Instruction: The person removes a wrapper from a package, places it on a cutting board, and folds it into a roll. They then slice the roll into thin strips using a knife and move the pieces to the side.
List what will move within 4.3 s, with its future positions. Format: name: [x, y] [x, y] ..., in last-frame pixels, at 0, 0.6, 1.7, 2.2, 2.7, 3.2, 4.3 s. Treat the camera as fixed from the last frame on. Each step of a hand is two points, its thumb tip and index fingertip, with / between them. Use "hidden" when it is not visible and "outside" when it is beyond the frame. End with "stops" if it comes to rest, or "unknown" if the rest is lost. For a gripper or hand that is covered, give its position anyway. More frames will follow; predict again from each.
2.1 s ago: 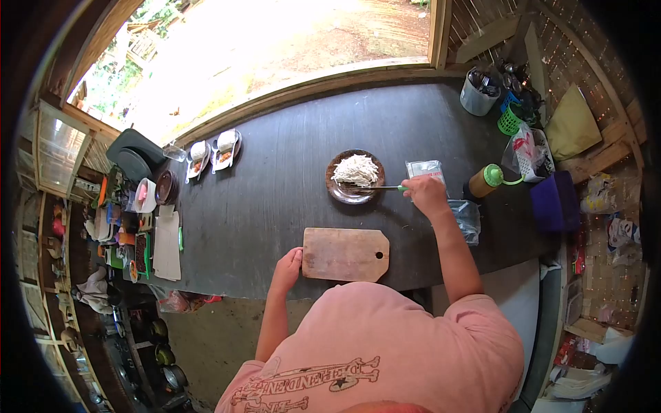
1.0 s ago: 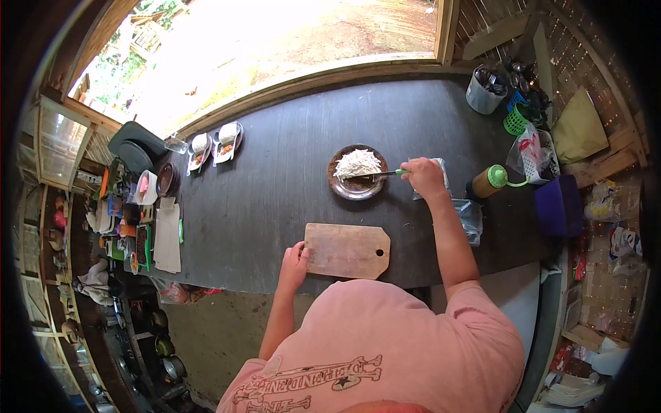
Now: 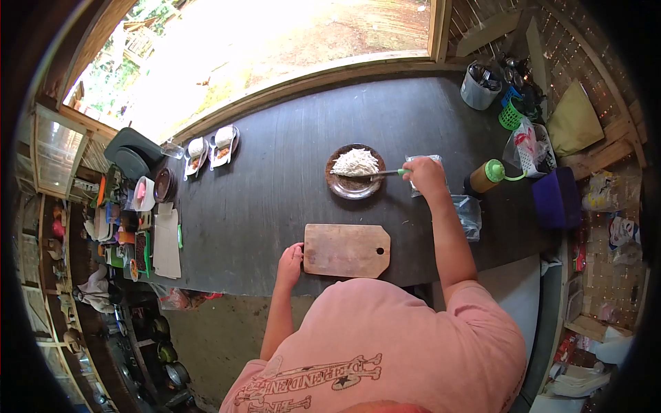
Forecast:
green-handled knife: [384, 172] [393, 171] [317, 235] [324, 235] [318, 231] stops
wooden cutting board: [346, 251] [346, 250] [317, 241] [324, 243] stops
left hand: [297, 245]/[303, 243] [324, 267]/[305, 241] [285, 233]/[279, 218] [315, 233]/[301, 214] [427, 190]/[430, 168] [425, 184]/[427, 169] [424, 184]/[427, 170]
right hand: [404, 173]/[404, 166] [414, 169]/[413, 164] [349, 265]/[353, 244] [420, 243]/[422, 231] [442, 184]/[439, 181] [437, 180]/[436, 178] [434, 181]/[432, 175]

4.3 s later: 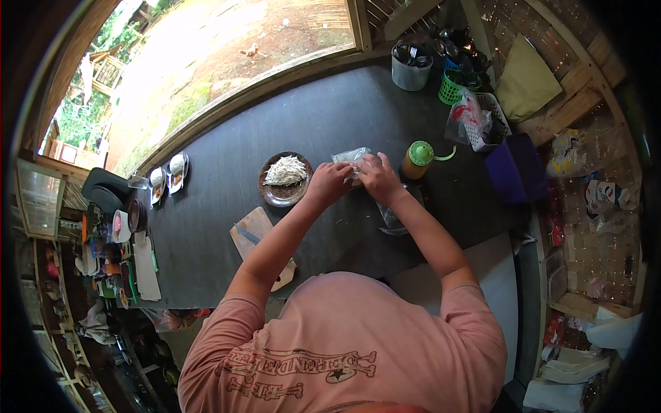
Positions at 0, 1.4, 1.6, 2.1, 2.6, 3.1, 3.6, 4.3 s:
green-handled knife: [256, 241] [250, 241] [233, 251] [238, 254] [289, 233] [295, 224] [287, 240] [300, 228]
wooden cutting board: [262, 248] [262, 251] [247, 259] [250, 262] [286, 247] [293, 247] stops
thin white wrapper sheet: hidden [218, 264] [217, 267] [223, 271] [241, 262] [250, 271] [264, 265] [264, 258]
left hand: [351, 180]/[353, 165] [214, 262]/[218, 258] [209, 266]/[215, 262] [218, 274]/[222, 266] [235, 261]/[246, 251] [246, 271]/[255, 264] [261, 268]/[266, 266] [261, 261]/[259, 261]
right hand: [360, 175]/[358, 169] [259, 255]/[256, 222] [240, 262]/[226, 228] [257, 264]/[253, 253] [308, 248]/[303, 233] [318, 236]/[309, 223] [275, 269]/[267, 257] [315, 233]/[310, 220]

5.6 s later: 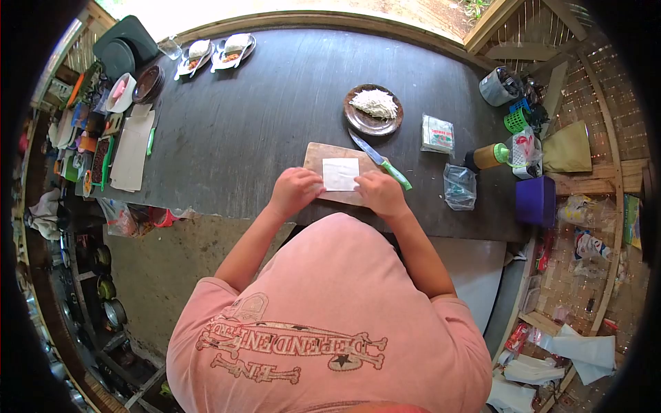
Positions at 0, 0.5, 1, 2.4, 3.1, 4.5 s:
left hand: [322, 188]/[320, 180] [331, 172]/[328, 161] [340, 166]/[334, 159] [327, 163]/[331, 161] [333, 165]/[325, 162] [330, 161]/[330, 159]
right hand: [358, 189]/[357, 182] [346, 173]/[347, 157] [346, 165]/[345, 157] [351, 167]/[347, 162] [350, 169]/[348, 158] [350, 157]/[351, 155]

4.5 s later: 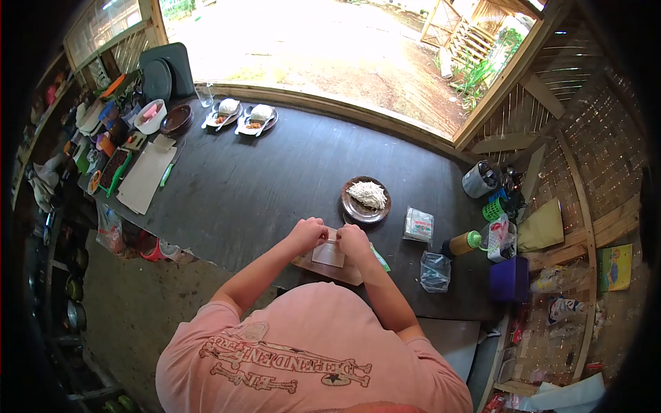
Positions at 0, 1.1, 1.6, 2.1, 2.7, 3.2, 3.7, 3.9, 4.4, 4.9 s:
right hand: [340, 238]/[341, 237] [342, 248]/[335, 244] [341, 250]/[337, 243] [335, 250]/[330, 240] [333, 246]/[332, 242] [335, 240]/[335, 240] [334, 247]/[334, 245] stops

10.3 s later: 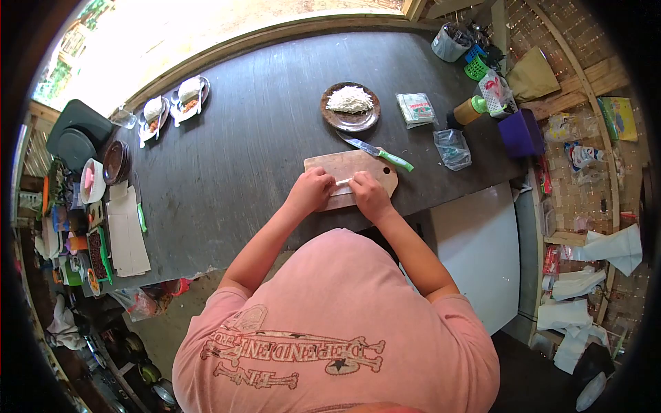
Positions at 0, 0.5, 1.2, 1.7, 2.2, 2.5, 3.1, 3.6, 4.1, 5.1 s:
left hand: [333, 186]/[332, 183] [335, 190]/[332, 187] [334, 190]/[331, 188] [335, 194]/[333, 190] [331, 192]/[331, 188] [332, 192]/[332, 189] [334, 198]/[336, 195] [335, 195]/[335, 192] [338, 202]/[337, 199] [348, 188]/[346, 184]
right hand: [353, 186]/[354, 185] [356, 189]/[352, 183] [351, 177]/[349, 177] [355, 190]/[354, 190] [353, 179]/[351, 181] [356, 181]/[356, 184] [360, 197]/[359, 195] [354, 184]/[355, 186] [361, 195]/[361, 196] [392, 168]/[390, 155]

